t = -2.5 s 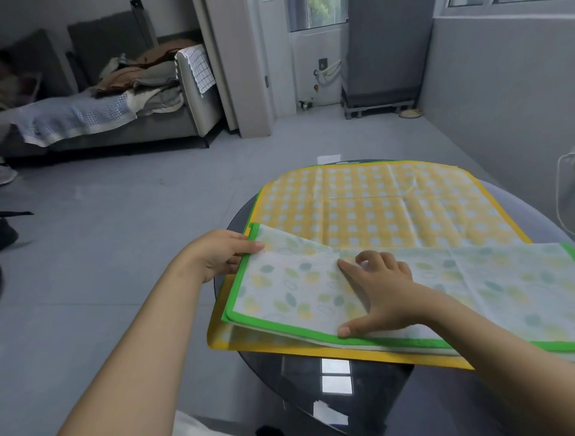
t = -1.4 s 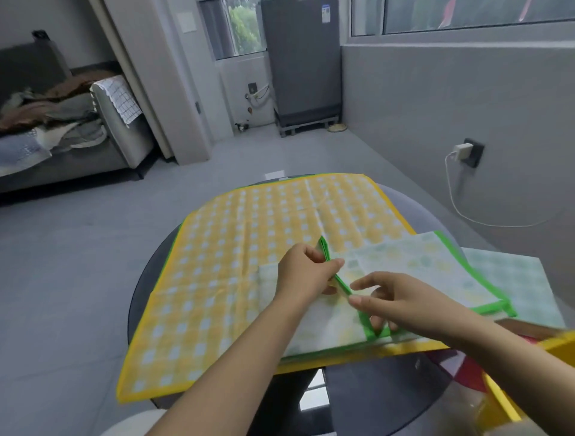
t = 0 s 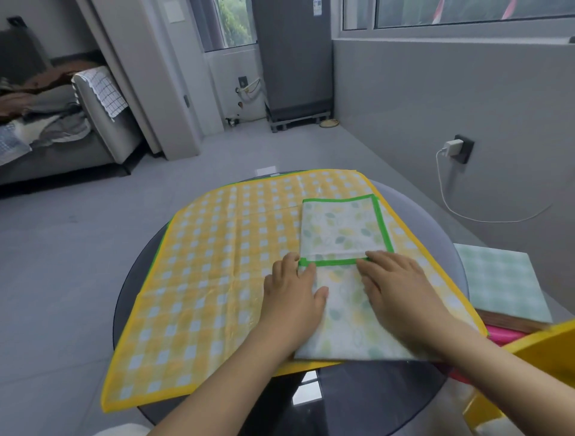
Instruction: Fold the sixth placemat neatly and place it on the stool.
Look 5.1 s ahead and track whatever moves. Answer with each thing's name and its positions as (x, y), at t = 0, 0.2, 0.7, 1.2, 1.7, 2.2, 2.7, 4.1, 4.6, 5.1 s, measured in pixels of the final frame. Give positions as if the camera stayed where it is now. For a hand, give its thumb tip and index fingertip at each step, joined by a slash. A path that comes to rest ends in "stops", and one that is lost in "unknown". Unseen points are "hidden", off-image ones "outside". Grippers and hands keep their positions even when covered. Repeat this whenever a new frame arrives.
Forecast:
leaf-print placemat with green trim: (349, 274) (352, 272) (352, 272) (353, 277) (349, 265) (353, 277) (356, 303) (357, 302) (450, 213) (556, 210)
left hand: (325, 279)/(312, 254) (335, 288)/(320, 253) (340, 274)/(328, 270) (308, 241)/(301, 243) (301, 227)/(301, 236) (290, 230)/(304, 245) (307, 250)/(311, 255) (313, 277)/(306, 274) (404, 156)/(389, 184) (509, 200)/(494, 192)
right hand: (364, 272)/(357, 259) (362, 305)/(347, 259) (371, 288)/(371, 275) (387, 245)/(396, 253) (389, 229)/(389, 236) (398, 231)/(388, 248) (380, 258)/(381, 250) (396, 268)/(415, 278) (550, 158)/(514, 186) outside

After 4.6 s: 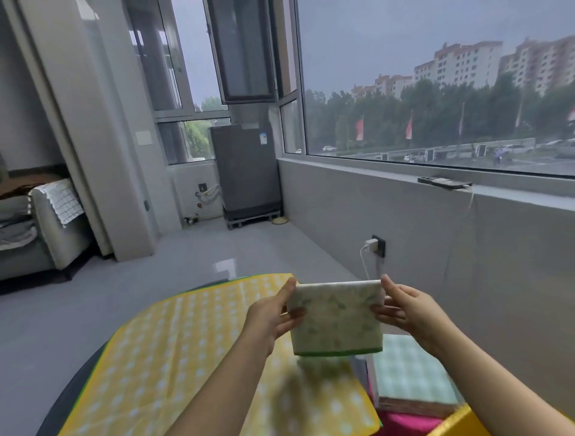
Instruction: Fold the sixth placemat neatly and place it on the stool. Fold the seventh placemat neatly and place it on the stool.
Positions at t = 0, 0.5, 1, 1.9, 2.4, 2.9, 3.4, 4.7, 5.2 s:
leaf-print placemat with green trim: (337, 317) (419, 304) (414, 317) (406, 365) (405, 370) (407, 361) stops
yellow checked placemat: (220, 355) (220, 355) (220, 355) (220, 355) (220, 355) (220, 355) (220, 355) (229, 370) (228, 371)
left hand: (297, 279)/(295, 297) (386, 299)/(377, 293) (391, 321)/(384, 305) (386, 372)/(377, 360) (385, 378)/(379, 366) (408, 344)/(403, 336) (330, 308)/(344, 311) outside (209, 424)/outside
right hand: (380, 279)/(373, 295) (448, 302)/(449, 290) (446, 331)/(445, 313) (435, 379)/(435, 364) (436, 382)/(437, 370) (440, 338)/(438, 328) (365, 309)/(358, 303) outside (252, 401)/(260, 408)

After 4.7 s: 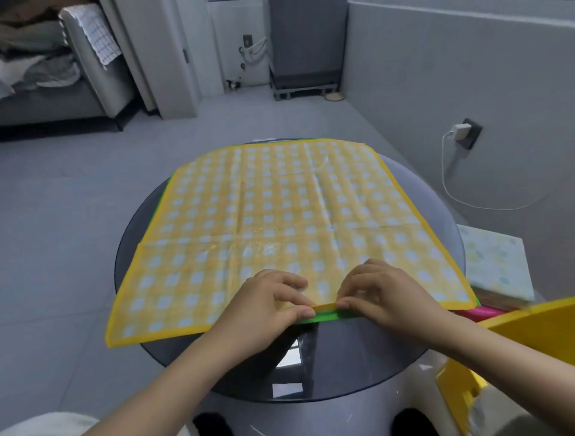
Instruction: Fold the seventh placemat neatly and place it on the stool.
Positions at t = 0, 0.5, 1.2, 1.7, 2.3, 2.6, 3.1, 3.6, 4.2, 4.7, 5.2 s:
yellow checked placemat: (286, 229) (292, 228) (299, 245) (300, 239) (294, 241) (294, 241) (294, 241) (294, 241) (294, 241) (291, 241) (292, 226)
left hand: (315, 309)/(320, 308) (305, 264)/(295, 278) (284, 211)/(279, 219) (308, 253)/(299, 224) (308, 258)/(299, 225) (309, 259)/(299, 225) (289, 261)/(287, 229) (206, 267)/(201, 234) (249, 197)/(248, 190) (257, 175)/(255, 173) (257, 159)/(247, 158)
right hand: (331, 300)/(334, 302) (352, 253)/(363, 261) (322, 202)/(327, 203) (327, 216)/(329, 216) (361, 245)/(358, 216) (382, 241)/(383, 213) (312, 246)/(299, 219) (308, 247)/(298, 220) (309, 198)/(307, 187) (321, 169)/(324, 166) (325, 147)/(328, 148)

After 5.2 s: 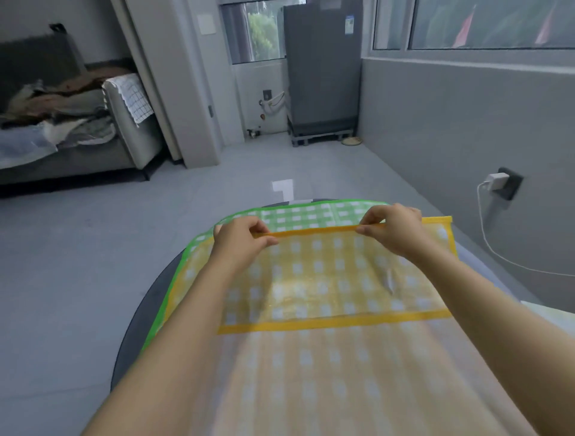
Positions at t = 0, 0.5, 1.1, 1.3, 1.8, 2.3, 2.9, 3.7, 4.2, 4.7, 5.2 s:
yellow checked placemat: (323, 333) outside outside outside outside outside outside outside outside outside outside
left hand: (278, 236)/(268, 237) (267, 329)/(253, 330) outside outside (294, 426)/(280, 428) (332, 352)/(325, 309) (334, 359)/(327, 313) (271, 353)/(272, 312) (209, 354)/(205, 318) (190, 342)/(177, 323) (146, 339)/(144, 341)
right hand: (355, 221)/(359, 222) (409, 305)/(422, 306) outside outside (396, 435)/(407, 431) (340, 354)/(334, 312) (433, 328)/(432, 292) (332, 386)/(317, 315) (311, 365)/(312, 318) outside/(246, 348) outside/(247, 347)

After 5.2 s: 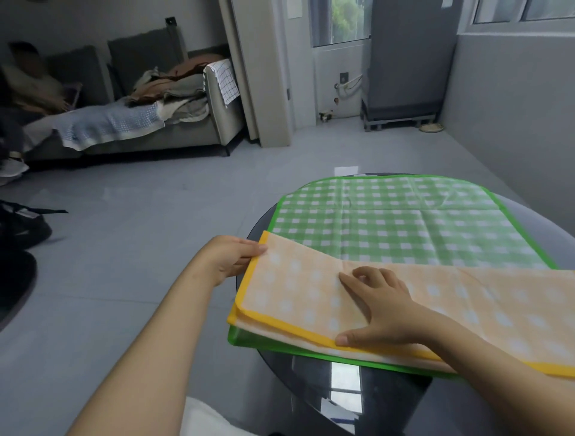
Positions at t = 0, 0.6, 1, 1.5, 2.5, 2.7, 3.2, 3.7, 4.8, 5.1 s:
yellow checked placemat: (409, 313) (519, 324) (518, 328) (498, 320) (487, 309) (491, 310) (491, 310) (488, 312) (496, 298) (505, 340)
left hand: (267, 249)/(264, 251) (377, 208)/(373, 212) (457, 260)/(435, 253) (449, 273)/(442, 266) (465, 300)/(454, 272) (472, 309)/(462, 271) (482, 309)/(466, 273) (440, 261)/(437, 257) (425, 241)/(437, 261) (426, 253)/(440, 270)
right hand: (342, 347)/(337, 270) (409, 286)/(402, 275) (476, 282)/(466, 297) (459, 330)/(469, 308) (515, 291)/(496, 284) (495, 305)/(482, 289) (527, 320)/(523, 287) (548, 281)/(556, 272) outside/(562, 287) outside/(559, 295)

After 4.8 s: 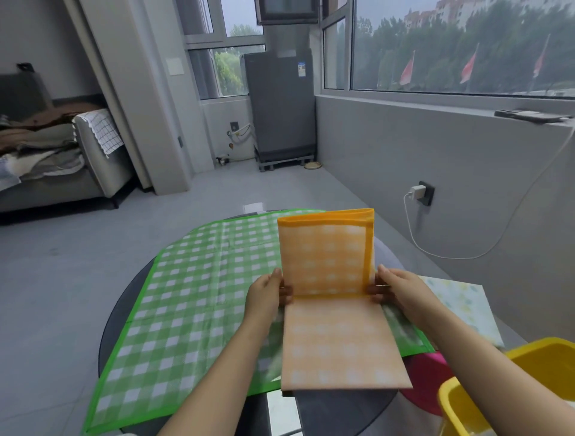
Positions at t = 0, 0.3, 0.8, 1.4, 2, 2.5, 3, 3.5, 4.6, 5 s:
yellow checked placemat: (332, 301) (341, 334) (340, 339) (340, 341) (336, 340) (356, 325) (417, 261) (484, 251) (450, 304) (448, 306)
left hand: (279, 268)/(290, 282) (280, 277)/(291, 290) (303, 298)/(305, 295) (335, 324)/(323, 293) (296, 319)/(288, 301) (298, 280)/(299, 287) (364, 210)/(361, 226) (434, 240)/(434, 237) (425, 312)/(419, 298) (426, 316)/(415, 304)
right hand: (376, 265)/(367, 282) (374, 275)/(366, 288) (358, 301)/(357, 288) (357, 328)/(353, 288) (366, 316)/(383, 299) (390, 283)/(392, 295) (471, 218)/(463, 237) (527, 252)/(521, 248) (489, 325)/(484, 311) (488, 329)/(483, 317)

